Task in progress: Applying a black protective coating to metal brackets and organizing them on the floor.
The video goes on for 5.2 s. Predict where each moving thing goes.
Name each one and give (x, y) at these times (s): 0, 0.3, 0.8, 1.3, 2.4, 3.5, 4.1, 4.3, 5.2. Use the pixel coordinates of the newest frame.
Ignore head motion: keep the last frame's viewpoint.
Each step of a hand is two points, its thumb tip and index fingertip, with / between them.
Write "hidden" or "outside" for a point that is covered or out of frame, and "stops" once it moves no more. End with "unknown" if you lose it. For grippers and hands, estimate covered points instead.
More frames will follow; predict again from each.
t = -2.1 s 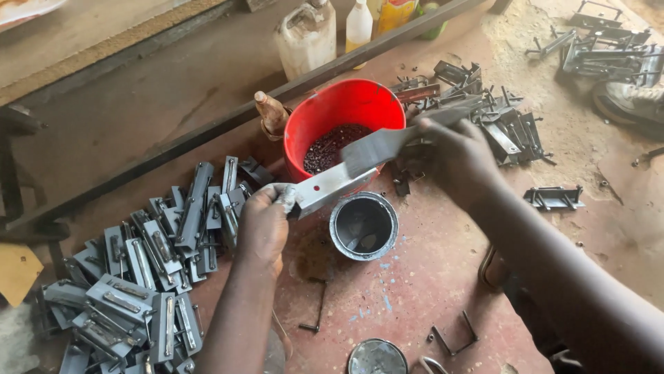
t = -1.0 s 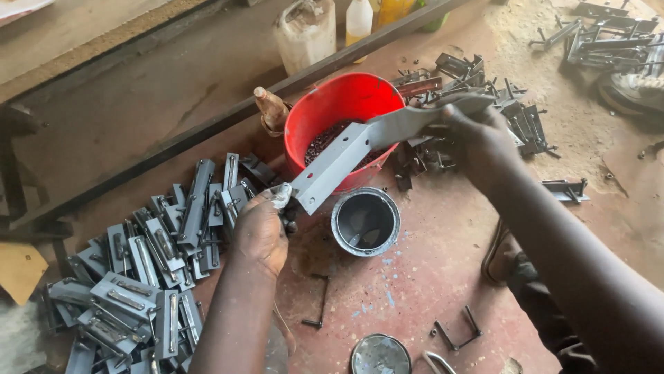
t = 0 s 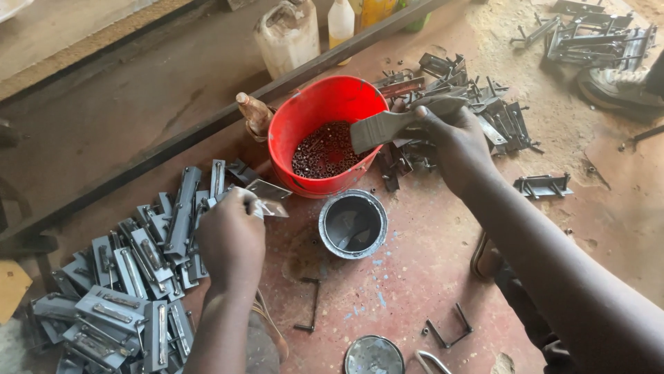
grey metal angle bracket with holes: (264, 198) (300, 187) (316, 192) (306, 199) (302, 175) (317, 176) (308, 184) (315, 170) (316, 170)
paint-covered flat paintbrush: (405, 122) (381, 130) (344, 157) (324, 173) (399, 122) (391, 134) (362, 155) (384, 147) (382, 147)
left hand: (252, 208)/(256, 208) (269, 205)/(269, 195) (285, 202)/(281, 198) (298, 201)/(293, 198) (269, 204)/(265, 201) (287, 195)/(284, 189) (291, 193)/(290, 184) (281, 187)/(283, 180) (287, 187)/(285, 181)
right hand: (414, 109)/(412, 104) (396, 121)/(392, 113) (350, 154)/(349, 157) (327, 175)/(326, 173) (407, 120)/(405, 120) (393, 121)/(397, 129) (374, 137)/(378, 133) (389, 128)/(388, 129) (383, 132)/(386, 131)

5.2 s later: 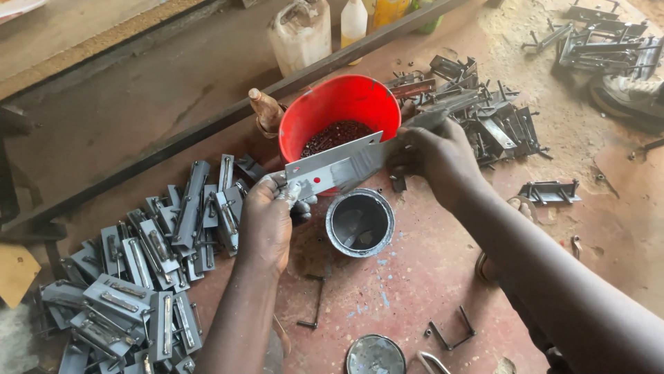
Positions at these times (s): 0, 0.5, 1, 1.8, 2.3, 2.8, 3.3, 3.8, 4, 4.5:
grey metal angle bracket with holes: (328, 167) (319, 173) (321, 164) (327, 169) (329, 170) (336, 189) (360, 231) (332, 205) (323, 196) (307, 179)
paint-covered flat paintbrush: (394, 146) (373, 138) (421, 123) (418, 117) (436, 137) (355, 209) (367, 198) (390, 162) (385, 156) (413, 133)
left hand: (298, 183)/(296, 177) (294, 186)/(293, 187) (286, 189)/(282, 187) (291, 186)/(290, 183) (293, 185)/(293, 181) (323, 198)/(323, 198) (340, 213)/(343, 202) (314, 206)/(320, 201) (297, 196)/(305, 189) (271, 188)/(273, 181)
right hand: (396, 132)/(399, 131) (391, 126)/(389, 128) (425, 120)/(427, 112) (435, 106)/(441, 105) (434, 120)/(438, 121) (331, 212)/(328, 201) (348, 205)/(346, 204) (394, 124)/(382, 159) (389, 131)/(385, 153) (410, 122)/(411, 124)

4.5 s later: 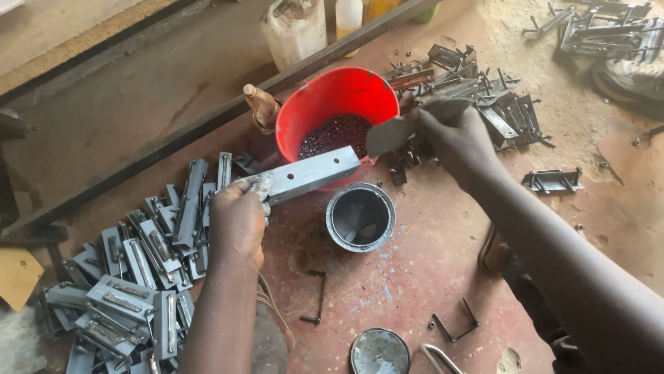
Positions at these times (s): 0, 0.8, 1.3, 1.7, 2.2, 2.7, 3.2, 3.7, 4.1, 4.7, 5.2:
grey metal angle bracket with holes: (306, 175) (315, 161) (289, 138) (286, 139) (301, 143) (316, 157) (295, 182) (216, 170) (218, 165) (283, 169) (355, 154)
paint-covered flat paintbrush: (413, 125) (399, 117) (336, 166) (340, 172) (348, 159) (345, 156) (378, 134) (386, 239) (427, 280) (470, 323) (502, 343)
left hand: (269, 185)/(271, 178) (278, 183)/(274, 188) (261, 176)/(256, 182) (260, 174)/(255, 178) (272, 182)/(268, 184) (275, 186)/(277, 185) (260, 191)/(268, 186) (174, 200)/(182, 194) (187, 192)/(196, 189) (248, 188)/(251, 188) (323, 177)/(324, 175)
right hand: (409, 114)/(411, 115) (397, 113)/(396, 106) (359, 166)/(341, 155) (360, 166)/(345, 154) (362, 158)/(346, 148) (361, 149)/(349, 148) (390, 121)/(385, 125) (350, 232)/(351, 235) (350, 312)/(352, 309) (425, 314)/(431, 321) (458, 329)/(450, 308)

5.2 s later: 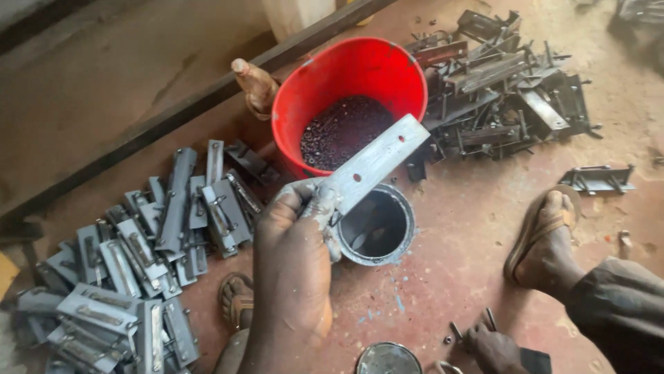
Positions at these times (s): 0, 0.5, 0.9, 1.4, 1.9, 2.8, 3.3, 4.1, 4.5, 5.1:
grey metal angle bracket with holes: (376, 164) (384, 185) (385, 212) (403, 214) (394, 224) (390, 227) (373, 225) (390, 238) stops
paint-covered flat paintbrush: (524, 358) (500, 279) (571, 242) (521, 207) (491, 229) (488, 246) (467, 260) (471, 241) stops
dark square U-bolt: (472, 335) (456, 246) (503, 196) (474, 232) (436, 260) (431, 286) (412, 301) (431, 294) stops
left hand: (332, 193)/(333, 192) (337, 202)/(346, 196) (343, 207)/(352, 201) (353, 211)/(360, 202) (348, 214)/(358, 203) (343, 214)/(349, 203) (334, 208)/(340, 198) (343, 214)/(346, 207) (338, 213)/(339, 202) (337, 214)/(335, 202)
right hand: (474, 340)/(465, 316) (446, 246)/(448, 242) (505, 177)/(497, 152) (480, 208)/(466, 190) (448, 229)/(438, 215) (439, 243)/(419, 233) (421, 251)/(412, 242) (423, 244)/(408, 225) stops

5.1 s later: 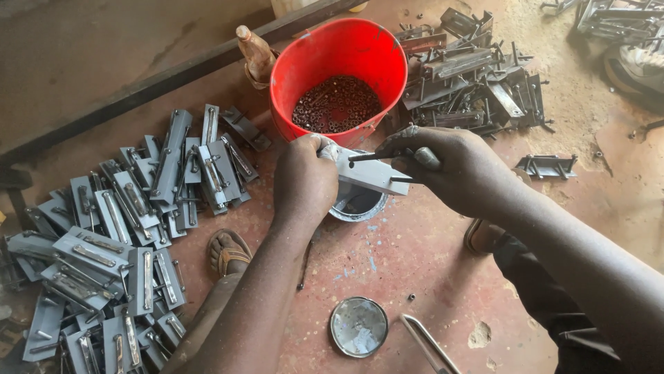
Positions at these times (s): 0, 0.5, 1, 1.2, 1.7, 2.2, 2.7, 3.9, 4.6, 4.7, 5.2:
grey metal angle bracket with holes: (367, 173) (368, 173) (363, 176) (357, 173) (361, 179) (355, 179) (357, 187) (370, 174) (376, 184) (374, 181) (343, 170)
paint-covered flat paintbrush: (428, 159) (421, 160) (400, 177) (448, 176) (477, 172) (474, 176) (465, 182) (402, 174) (399, 161) (399, 160) (445, 151)
dark square U-bolt: (388, 166) (384, 163) (367, 164) (365, 169) (371, 177) (367, 178) (365, 187) (374, 190) (374, 181) (372, 179) (346, 173)
left hand: (326, 148)/(325, 142) (324, 147)/(323, 140) (320, 148)/(323, 142) (325, 150)/(328, 146) (330, 155)/(333, 148) (332, 161)/(333, 155) (339, 172)/(344, 165) (339, 148)/(343, 149) (348, 150)/(349, 151) (347, 147)/(351, 149) (317, 149)/(322, 151)
right hand: (390, 163)/(382, 151) (388, 162)/(379, 151) (384, 174)/(380, 166) (385, 175)/(381, 175) (391, 170)/(382, 173) (389, 176)/(378, 179) (387, 180)/(379, 185) (375, 223)/(371, 159) (376, 187)/(382, 180) (378, 183)/(382, 177) (423, 100)/(406, 125)

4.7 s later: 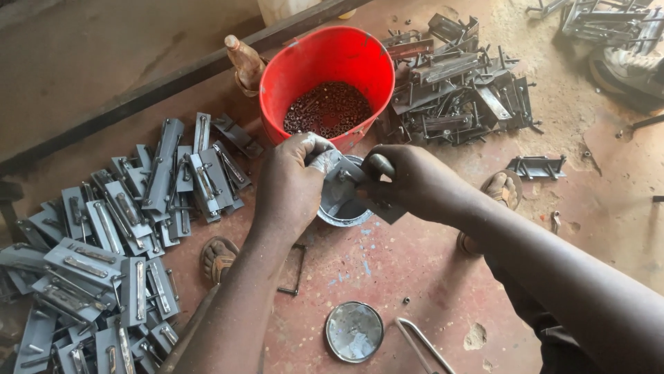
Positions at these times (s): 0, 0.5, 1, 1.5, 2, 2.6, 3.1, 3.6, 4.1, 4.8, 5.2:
grey metal angle bracket with holes: (360, 188) (330, 177) (332, 161) (364, 222) (372, 153) (358, 166) (304, 201) (307, 208) (313, 213) (295, 176) (274, 125)
paint-covered flat paintbrush: (384, 166) (428, 157) (410, 144) (390, 199) (411, 217) (390, 238) (380, 193) (349, 179) (348, 168) (398, 99) (385, 121)
dark square U-bolt: (358, 186) (333, 180) (337, 163) (366, 228) (370, 156) (352, 165) (318, 191) (317, 199) (316, 207) (304, 180) (277, 108)
left hand: (333, 154)/(336, 157) (304, 157)/(309, 158) (303, 135)/(306, 140) (351, 187)/(355, 181) (322, 165)/(311, 169) (368, 163)/(360, 194) (308, 215)/(273, 222) (310, 219)/(264, 222) (293, 228)/(254, 216) (291, 208)/(270, 183) (293, 170)/(230, 100)
right hand: (364, 190)/(368, 184) (404, 108)/(390, 132) (410, 104)/(407, 132) (366, 193)/(343, 180) (379, 169)/(375, 173) (353, 186)/(353, 186) (370, 159)/(376, 197) (344, 172)/(347, 167) (343, 169)/(342, 166) (415, 88)/(401, 87) (420, 83)/(398, 116)

